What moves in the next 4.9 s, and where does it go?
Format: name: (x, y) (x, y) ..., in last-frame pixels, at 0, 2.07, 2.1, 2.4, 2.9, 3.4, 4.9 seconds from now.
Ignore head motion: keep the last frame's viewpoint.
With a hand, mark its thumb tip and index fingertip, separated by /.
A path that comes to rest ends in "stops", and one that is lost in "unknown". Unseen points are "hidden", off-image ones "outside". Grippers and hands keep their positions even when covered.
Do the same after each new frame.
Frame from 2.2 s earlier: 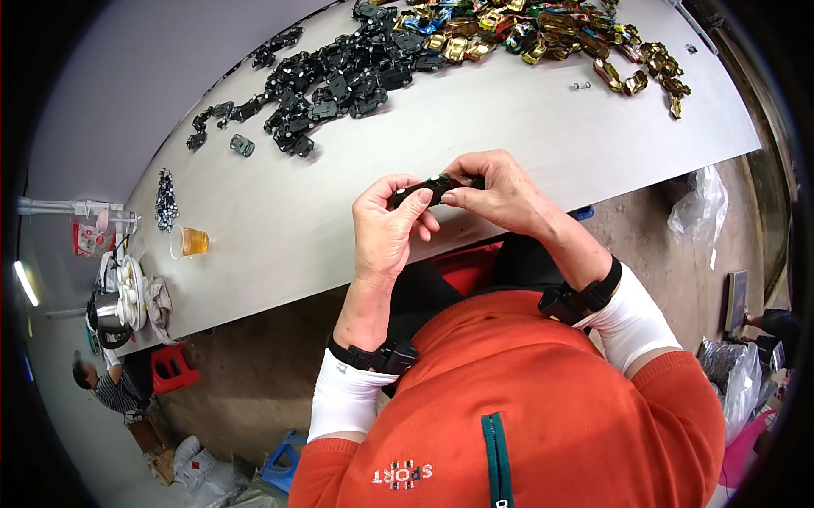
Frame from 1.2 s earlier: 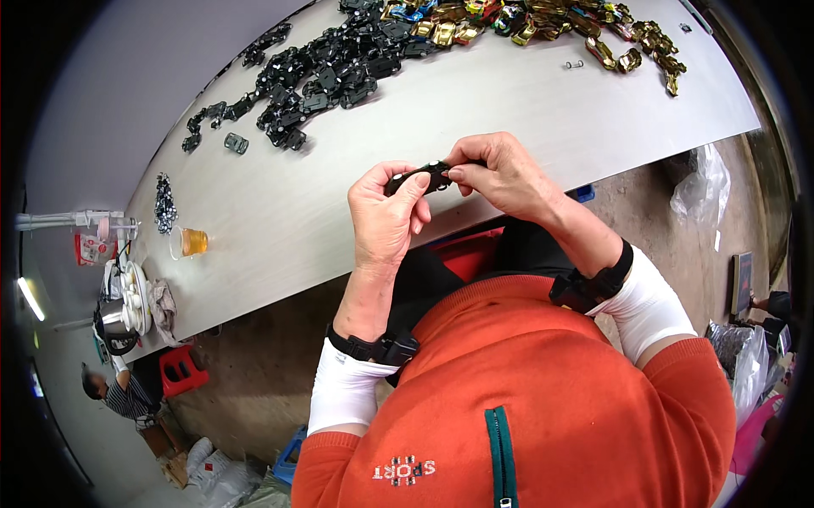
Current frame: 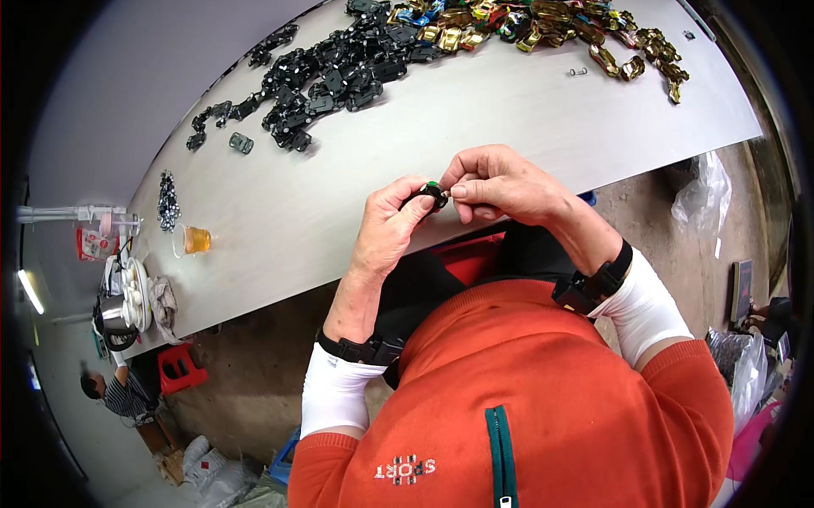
small metal pry tool: (449, 193) hidden hidden hidden hidden hidden (457, 140)
red and gold car shell: hidden (467, 90) (459, 95) (442, 113) (444, 129) (476, 123) (433, 158)
white, blue and gold car shell: hidden (474, 77) (465, 79) (480, 91) (526, 66) stops
left hand: (434, 194)/(440, 188) (440, 140)/(433, 124) (453, 123)/(448, 111) (444, 104)/(445, 100) (441, 132)/(448, 119) (333, 81)/(319, 81) (393, 171)/(403, 150)
right hand: (454, 190)/(447, 194) (500, 96)/(507, 96) (483, 101)/(493, 101) (487, 90)/(491, 95) (469, 134)/(462, 131) (488, 135)/(490, 115) (444, 167)/(431, 159)

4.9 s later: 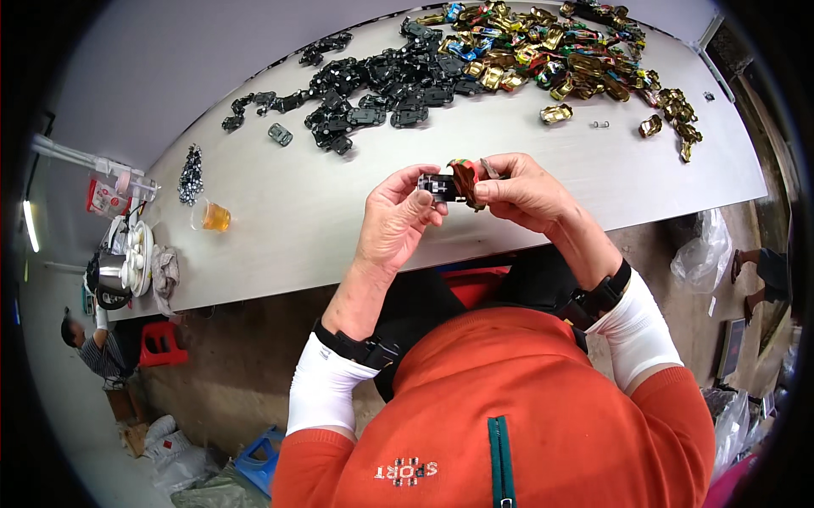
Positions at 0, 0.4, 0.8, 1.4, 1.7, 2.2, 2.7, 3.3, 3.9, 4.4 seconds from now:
small metal pry tool: (490, 170) (509, 170) (500, 186) (496, 196) (485, 208) (494, 206) (502, 205) (493, 206) (476, 212) (492, 205)
red and gold car shell: (466, 183) (480, 165) (471, 174) (458, 186) (449, 197) (466, 208) (468, 194) (441, 192) (454, 200) hidden
black toy car chassis: (438, 187) (419, 183) (433, 190) (441, 189) (439, 196) (457, 210) (462, 196) (434, 201) (446, 208) (434, 209)
left hand: (430, 188)/(439, 171) (405, 188)/(409, 162) (417, 189)/(421, 166) (432, 194)/(434, 169) (438, 204)/(435, 172) (464, 217)/(457, 186) (469, 198)/(465, 177) (429, 196)/(422, 189) (443, 202)/(433, 193) (434, 199)/(443, 188)
right hand: (475, 192)/(463, 184) (480, 178)/(477, 167) (465, 197)/(476, 185) (457, 214)/(469, 180) (454, 224)/(447, 179) (472, 229)/(473, 205) (470, 221)/(484, 189) (495, 203)/(478, 192) (477, 212)/(469, 216) (491, 209)/(482, 211)

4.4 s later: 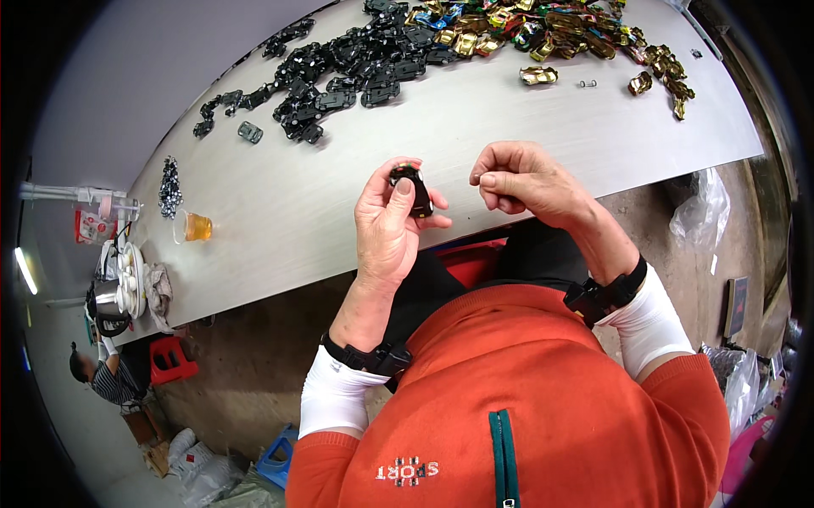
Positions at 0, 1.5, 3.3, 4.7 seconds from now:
white, blue and gold car shell: (538, 76) (532, 74) (523, 127) (463, 173)
left hand: (412, 180)/(421, 167) (471, 295)/(473, 273) (426, 182)/(434, 164) (453, 188)/(445, 154)
right hand: (476, 183)/(467, 187) (552, 91)/(548, 84) (531, 134)/(539, 117) (471, 194)/(472, 170)

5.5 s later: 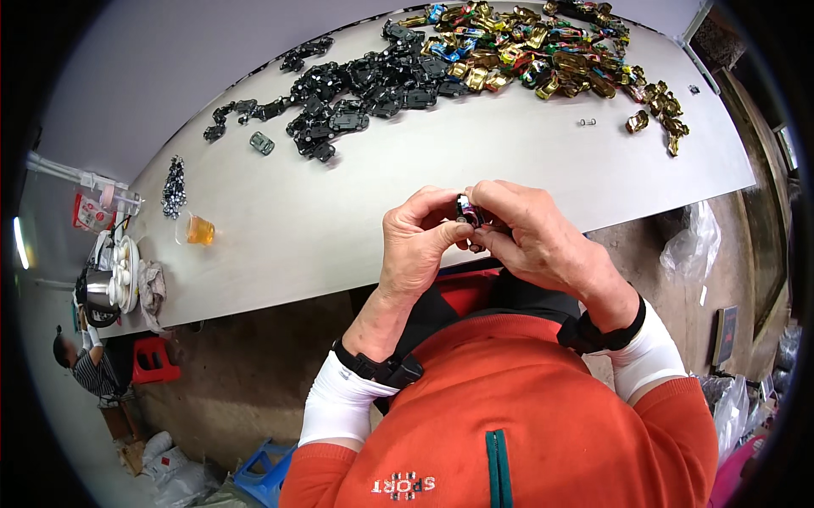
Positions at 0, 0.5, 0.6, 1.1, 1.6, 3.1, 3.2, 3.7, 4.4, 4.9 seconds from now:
small metal pry tool: hidden hidden hidden (485, 224) (472, 229) (467, 235) hidden hidden hidden hidden
white, blue and gold car shell: (468, 212) (469, 220) (467, 212) (435, 206) (461, 220) (450, 226) (450, 226) hidden hidden hidden
black toy car chassis: (463, 218) (465, 230) (464, 222) (431, 217) (443, 226) (446, 237) (446, 235) (462, 255) hidden hidden
left hand: (472, 226)/(468, 196) (476, 234)/(472, 194) (480, 224)/(473, 189) (424, 206)/(425, 202) (434, 213)/(433, 211) (453, 241)/(458, 227) (454, 240)/(458, 229) (470, 265)/(474, 260) (411, 320)/(410, 297) (409, 335)/(409, 313)
right hand: (478, 232)/(484, 217) (480, 235)/(479, 202) (475, 230)/(478, 192) (487, 226)/(470, 216) (473, 234)/(464, 228) (471, 233)/(469, 236) (469, 230)/(468, 235) (490, 245)/(483, 250) (548, 175)/(541, 173) (548, 172)/(542, 169)

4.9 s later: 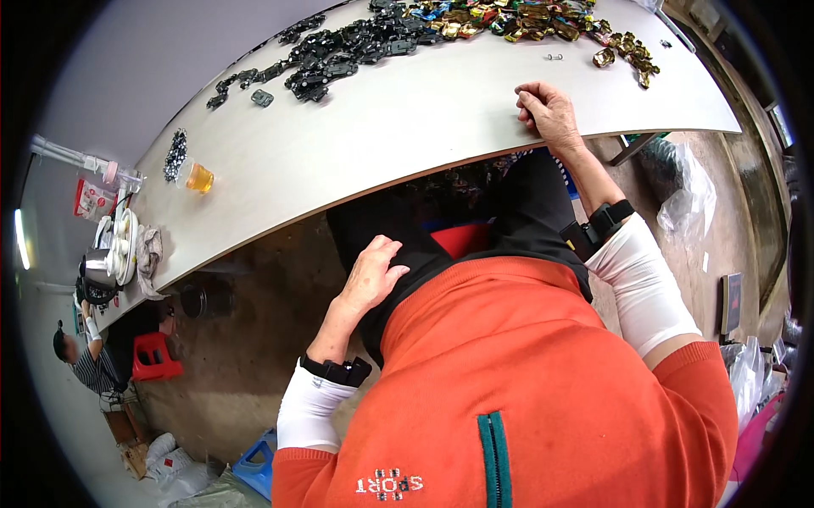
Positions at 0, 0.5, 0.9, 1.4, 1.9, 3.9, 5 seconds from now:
green, yellow and gold car shell: hidden hidden hidden hidden hidden (472, 56) (463, 88)
pile of black car chassis: (350, 48) (350, 48) (350, 48) (350, 48) (350, 59) (357, 70) (357, 70)
left hand: (403, 267)/(401, 244) (387, 286)/(378, 205) unknown
right hand: (521, 94)/(516, 93) (527, 96)/(521, 94) (525, 100)/(518, 97) (525, 111)/(521, 107) (532, 122)/(527, 118) (489, 59)/(476, 59) (462, 95)/(460, 85)

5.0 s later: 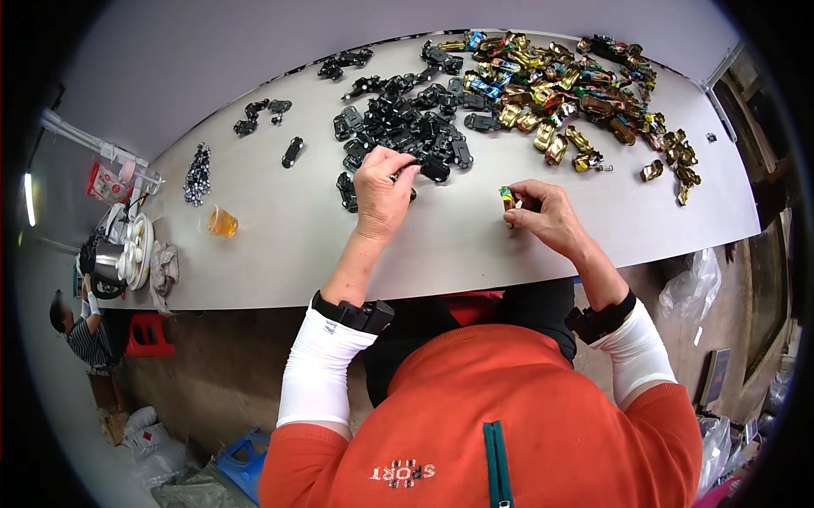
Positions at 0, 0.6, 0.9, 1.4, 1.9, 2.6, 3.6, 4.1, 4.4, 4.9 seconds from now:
small metal pry tool: hidden hidden hidden hidden hidden hidden hidden hidden (491, 242) (479, 226)
green, yellow and gold car shell: (509, 203) (478, 219) (476, 219) (488, 211) (489, 214) (478, 222) (455, 235) (470, 245) (473, 244) (452, 217)
black toy car chassis: (404, 171) (451, 200) (438, 205) (419, 226) (426, 230) (430, 230) (444, 238) (462, 250) (471, 260) (444, 229)
left hand: (413, 168)/(412, 162) (437, 198)/(441, 187) (424, 209)/(432, 189) (396, 223)/(423, 201) (405, 225)/(428, 207) (418, 231)/(423, 208) (450, 245)/(445, 213) (472, 255)/(469, 224) (477, 252)/(480, 227) (442, 229)/(444, 219)
right hand: (506, 214)/(506, 197) (484, 220)/(472, 211) (488, 220)/(466, 207) (484, 226)/(489, 204) (487, 229)/(489, 207) (475, 230)/(470, 214) (467, 251)/(450, 216) (483, 263)/(478, 241) (477, 260)/(479, 221) (487, 234)/(472, 221)

